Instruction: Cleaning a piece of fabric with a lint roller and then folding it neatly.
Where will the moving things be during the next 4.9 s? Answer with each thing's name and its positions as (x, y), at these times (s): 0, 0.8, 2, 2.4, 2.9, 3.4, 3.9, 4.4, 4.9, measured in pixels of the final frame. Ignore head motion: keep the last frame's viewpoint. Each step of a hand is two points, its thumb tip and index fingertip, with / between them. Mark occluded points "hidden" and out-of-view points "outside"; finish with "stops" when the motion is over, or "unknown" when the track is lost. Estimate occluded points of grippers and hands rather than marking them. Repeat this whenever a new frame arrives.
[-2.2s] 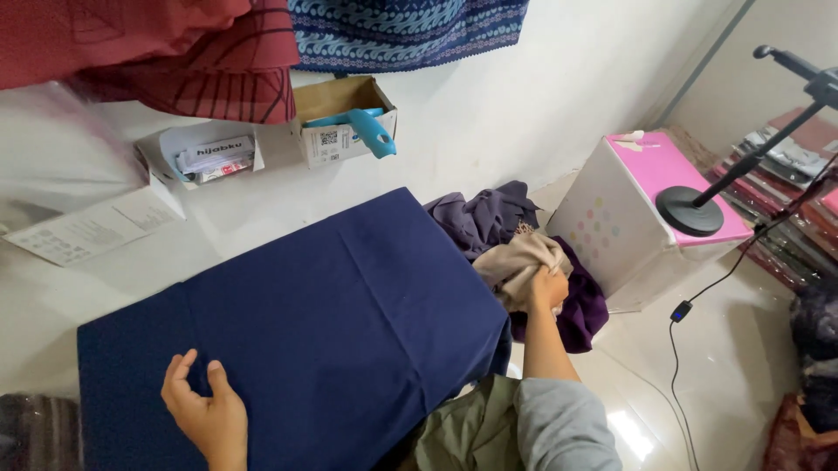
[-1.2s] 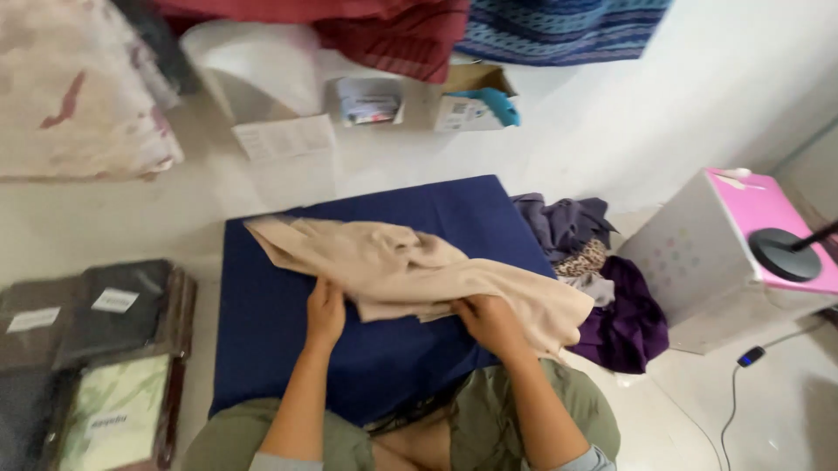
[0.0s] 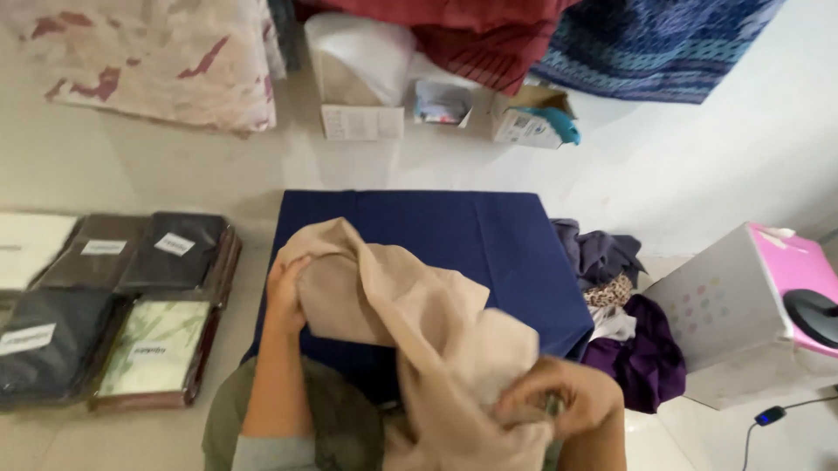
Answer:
beige fabric: (426, 327) (386, 355) (477, 342) (455, 362) (463, 362) (445, 356) (373, 309) (422, 287) (411, 290)
left hand: (305, 261)/(304, 249) (368, 333)/(379, 301) (387, 294)/(382, 262) (421, 299)/(422, 298) (433, 340)/(427, 335) (336, 331)/(331, 325) (78, 229)/(93, 195) (239, 191)/(241, 175) (297, 203)/(298, 203)
right hand: (544, 440)/(504, 414) (416, 309)/(412, 313) (413, 277)/(410, 276) (436, 297)/(427, 297) (556, 270)/(554, 273) (634, 281)/(630, 290) (542, 274)/(543, 277) (637, 193)/(636, 193) (530, 209)/(536, 217)

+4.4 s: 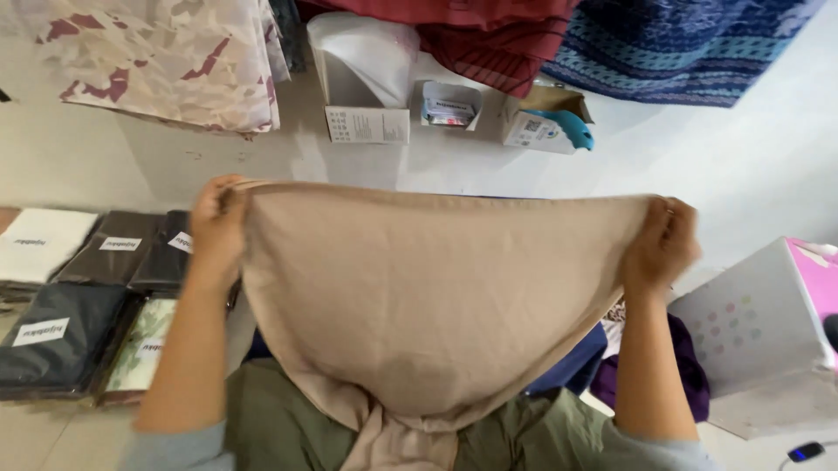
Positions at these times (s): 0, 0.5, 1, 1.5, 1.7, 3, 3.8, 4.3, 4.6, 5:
beige fabric: (426, 301) (419, 297) (421, 298) (428, 298) (426, 303) (423, 311) (402, 274) (402, 274) (402, 274) (409, 261)
blue lint roller: (568, 124) (568, 124) (568, 124) (568, 124) (568, 124) (568, 124) (507, 210) (313, 250) (313, 245) (415, 316)
left hand: (241, 197)/(243, 181) (304, 205)/(305, 206) (280, 219)/(264, 222) (338, 327)/(312, 341) (315, 329)/(308, 334) (291, 286)/(283, 270) (242, 258)/(246, 256) (238, 256)/(243, 254) (240, 256)/(244, 254) (330, 267)/(333, 257)
right hand: (662, 206)/(661, 205) (546, 215)/(552, 223) (571, 249)/(587, 241) (534, 332)/(565, 325) (551, 341)/(560, 322) (606, 272)/(607, 272) (528, 254)/(538, 223) (326, 274)/(319, 255) (327, 269)/(322, 251) (431, 354)/(429, 326)

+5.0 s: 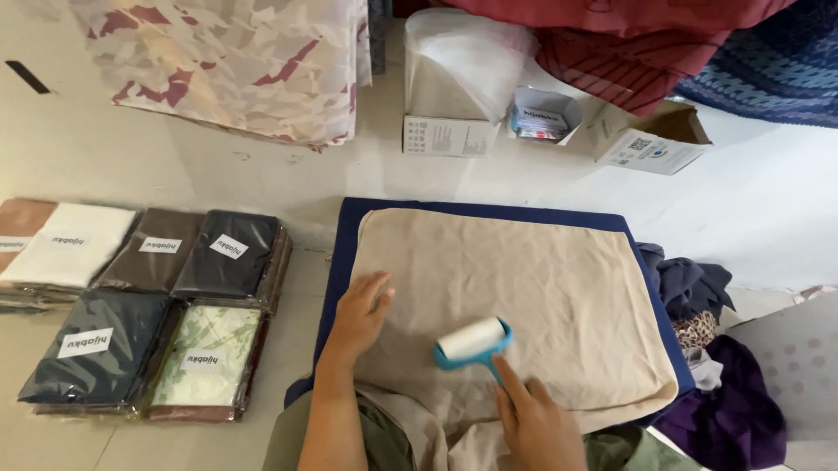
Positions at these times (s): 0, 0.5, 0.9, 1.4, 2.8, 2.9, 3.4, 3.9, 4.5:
beige fabric: (498, 304) (517, 312) (501, 309) (488, 326) (497, 324) (495, 322) (484, 334) stops
blue lint roller: (478, 347) (418, 226) (517, 390) (468, 221) (615, 416) (621, 375) (584, 254) (653, 351) (640, 297)
left hand: (390, 289)/(391, 276) (389, 291)/(387, 279) (391, 302)/(386, 281) (389, 308)/(386, 286) (390, 317)/(386, 290) (390, 317)/(385, 292) (383, 320)/(378, 294) stops
right hand: (498, 393)/(495, 361) (428, 255)/(428, 234) (541, 451)/(545, 418) (476, 248)/(482, 225) outside/(649, 446) (643, 433)/(651, 395) (601, 276)/(607, 256) (673, 398)/(687, 369) (663, 331)/(668, 307)

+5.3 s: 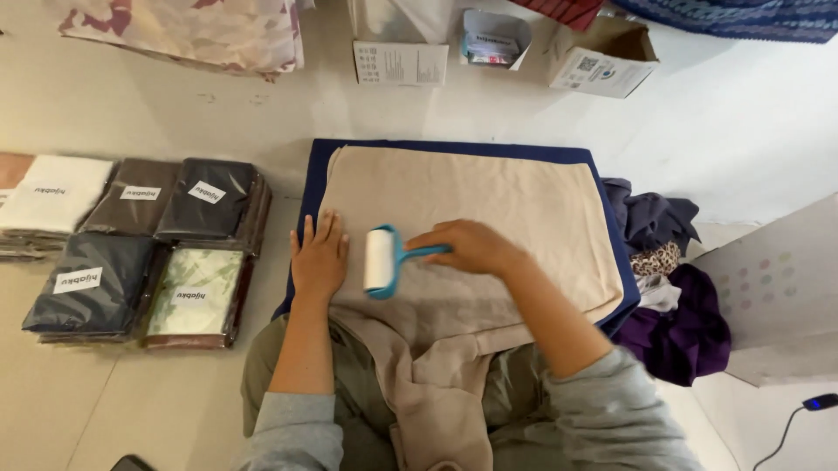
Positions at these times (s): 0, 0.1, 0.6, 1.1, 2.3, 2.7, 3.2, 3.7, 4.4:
beige fabric: (458, 268) (455, 262) (461, 248) (474, 249) (465, 247) (466, 271) (461, 211) (449, 238) (466, 229)
blue lint roller: (392, 258) (442, 258) (655, 276) (649, 20) (638, 52) stops
left hand: (343, 238)/(337, 218) (345, 242)/(339, 221) (353, 234)/(344, 215) (332, 232)/(318, 209) (320, 291)/(312, 290) (293, 237)/(303, 244) (315, 100)/(317, 107) (336, 144)/(329, 146) (367, 285)/(379, 282)
right hand: (426, 263)/(411, 249) (483, 262)/(462, 246) (704, 280)/(682, 261) (653, 60)/(672, 29) (617, 308)/(614, 306) (672, 272)/(664, 272) (654, 120)/(649, 132) (594, 161)/(598, 170) (574, 304)/(545, 293)

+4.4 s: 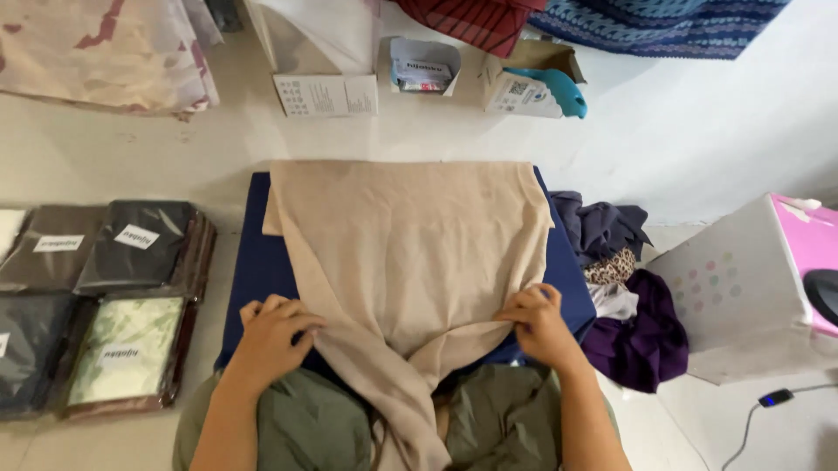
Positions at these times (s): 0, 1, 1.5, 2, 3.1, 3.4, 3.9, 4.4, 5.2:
beige fabric: (412, 262) (427, 267) (429, 271) (418, 249) (431, 250) (427, 263) (425, 257) (421, 269) (418, 272)
blue lint roller: (558, 85) (558, 85) (555, 64) (423, 282) (431, 297) (394, 171) (453, 329) (438, 170) (501, 235)
left hand: (310, 334)/(324, 328) (265, 296)/(251, 312) (282, 332)/(269, 307) (282, 300)/(284, 271) (294, 261)/(284, 237) (295, 260)/(285, 237) (295, 262)/(279, 236) (291, 265)/(278, 240) (287, 267)/(278, 244)
right hand: (527, 329)/(498, 321) (589, 312)/(599, 302) (549, 73)/(574, 37) (471, 326)/(461, 286) (447, 356)/(446, 317) (403, 203)/(406, 180) (481, 391)/(476, 354) (446, 201)/(450, 175) (515, 276)/(517, 246)

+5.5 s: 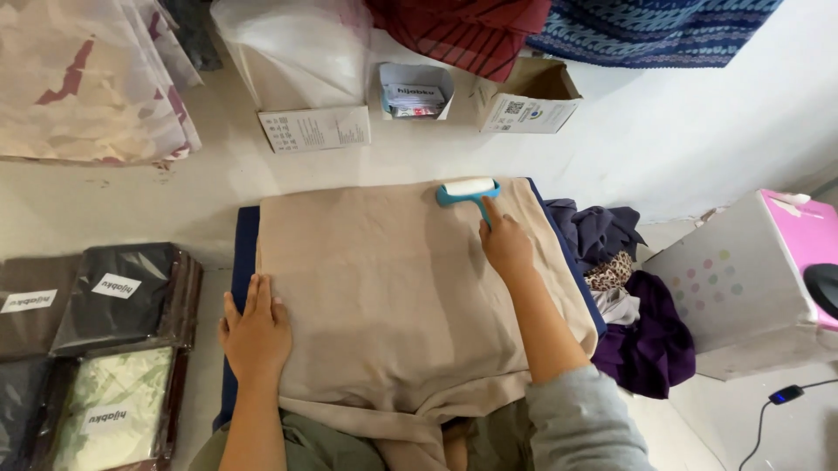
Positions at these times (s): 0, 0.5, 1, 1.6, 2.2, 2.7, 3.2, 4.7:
beige fabric: (412, 301) (414, 300) (400, 303) (415, 307) (399, 282) (408, 289) (414, 296) (418, 290)
blue lint roller: (471, 194) (561, 345) (516, 193) (575, 308) (417, 302) (601, 294) (534, 69) (528, 86)
left hand: (276, 304)/(266, 279) (278, 304)/(265, 277) (274, 307)/(258, 281) (291, 307)/(277, 282) (295, 327)/(289, 301) (298, 318)/(289, 291) (278, 325)/(264, 301) (255, 363)/(261, 357)
right hand: (486, 224)/(484, 199) (587, 409)/(590, 367) (532, 220)/(535, 197) (610, 365)/(606, 329) (459, 318)/(436, 304) (660, 313)/(642, 293) (557, 122)/(570, 86) (594, 319)/(592, 319)

